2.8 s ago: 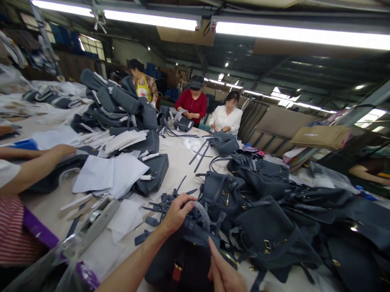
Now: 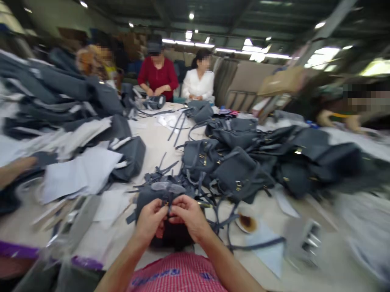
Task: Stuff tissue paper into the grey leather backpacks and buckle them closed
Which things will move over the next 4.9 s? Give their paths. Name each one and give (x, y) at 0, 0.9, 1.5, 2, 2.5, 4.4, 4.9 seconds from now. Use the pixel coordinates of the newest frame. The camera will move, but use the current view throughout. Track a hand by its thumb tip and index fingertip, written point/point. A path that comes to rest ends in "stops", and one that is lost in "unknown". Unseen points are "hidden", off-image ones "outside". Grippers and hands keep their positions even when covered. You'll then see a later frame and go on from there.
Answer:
white tissue paper sheet: (267, 246) (267, 246) (267, 246) (267, 246) (267, 246) (267, 246) (270, 237)
left hand: (169, 207)/(164, 213) (180, 216)/(175, 218) (162, 208)/(162, 217) (165, 205)/(167, 210) (163, 196)/(164, 200) unknown
right hand: (168, 208)/(173, 207) (174, 207)/(179, 204) (172, 214)/(181, 214) (171, 216)/(177, 220) (166, 236)/(167, 237) (259, 231)/(262, 226) (269, 246)/(265, 244)

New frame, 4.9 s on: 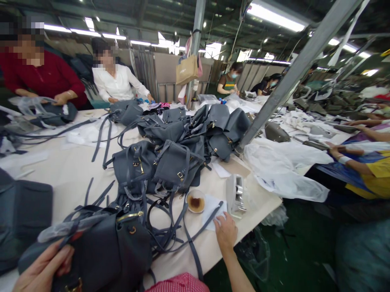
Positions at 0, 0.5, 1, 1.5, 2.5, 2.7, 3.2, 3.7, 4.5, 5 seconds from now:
grey leather backpack: hidden hidden (97, 276) outside (94, 286) (99, 278) (95, 288) stops
white tissue paper sheet: (214, 213) (221, 198) outside outside outside outside outside outside outside outside
right hand: (218, 219)/(216, 218) (223, 206)/(230, 192) outside/(92, 280) (79, 286)/(110, 238) outside/(71, 270) outside/(81, 253) outside/(75, 265) outside/(57, 281) (23, 284)/(51, 284) outside/(54, 265)

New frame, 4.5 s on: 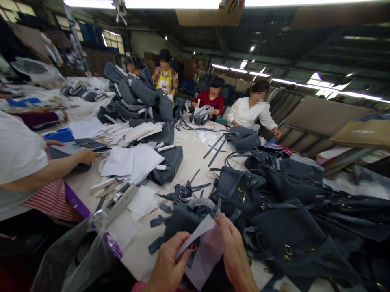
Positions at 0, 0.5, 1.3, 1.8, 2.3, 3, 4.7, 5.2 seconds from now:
white tissue paper sheet: (202, 250) (202, 245) (233, 243) (218, 251) (209, 249) (205, 242) hidden hidden
left hand: (192, 249)/(196, 243) (192, 242)/(197, 237) (227, 223)/(224, 227) (222, 218)/(220, 217) (215, 226)/(211, 223) (203, 224)/(206, 227) unknown
right hand: (218, 216)/(213, 226) (210, 217)/(217, 216) (239, 266)/(230, 244) unknown

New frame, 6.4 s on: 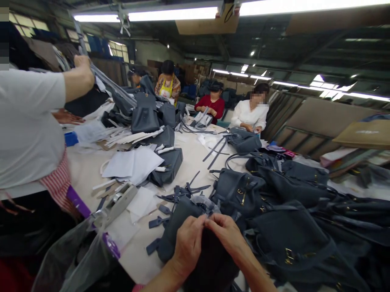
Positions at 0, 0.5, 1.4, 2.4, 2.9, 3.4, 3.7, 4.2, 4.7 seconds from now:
grey leather backpack: (200, 247) (200, 247) (200, 247) (196, 237) (196, 240) (214, 161) (220, 137) stops
white tissue paper sheet: (204, 224) (198, 233) (194, 255) (187, 243) (182, 208) hidden hidden hidden hidden
left hand: (200, 227)/(207, 218) (200, 226)/(202, 222) (203, 232)/(196, 229) (188, 226)/(188, 231) (162, 221)/(160, 223) (173, 224)/(170, 226) (203, 225)/(198, 229) (191, 230)/(186, 238) (193, 220)/(189, 227)
right hand: (205, 220)/(209, 231) (203, 222)/(207, 235) (207, 224)/(202, 214) (222, 251)/(211, 216) (218, 216)/(208, 209) unknown

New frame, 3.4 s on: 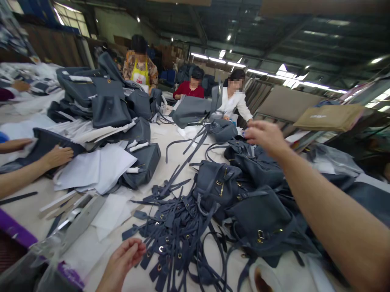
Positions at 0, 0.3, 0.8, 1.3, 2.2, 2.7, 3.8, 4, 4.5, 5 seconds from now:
grey leather backpack: (192, 154) (197, 129) stops
grey leather backpack: (216, 185) (216, 185) (218, 184) (215, 182) (195, 256) (200, 259) (195, 272) (200, 272) (197, 270) (200, 270)
clear protective buckle film: hidden hidden hidden hidden (194, 262) (196, 266) outside outside outside outside
left hand: (143, 243)/(141, 243) (178, 234)/(174, 239) (168, 239)/(164, 247) (169, 228)/(166, 235) (175, 235)/(180, 238) (178, 239)/(180, 237) outside outside/(205, 290) outside (171, 288)/outside

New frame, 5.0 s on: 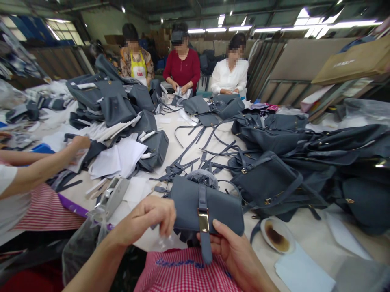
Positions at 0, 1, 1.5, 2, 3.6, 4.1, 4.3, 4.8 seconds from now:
grey leather backpack: (204, 213) (202, 209) (196, 206) (195, 200) (192, 202) (186, 206) (183, 208) (187, 215)
left hand: (174, 209)/(171, 231) (180, 220)/(185, 220) (173, 219)/(186, 199) (171, 219)/(176, 216) (178, 225)/(177, 233) (158, 226)/(163, 200) (217, 247)/(223, 216) (219, 224)/(225, 216)
right hand: (211, 217)/(205, 219) (206, 201)/(201, 195) unknown

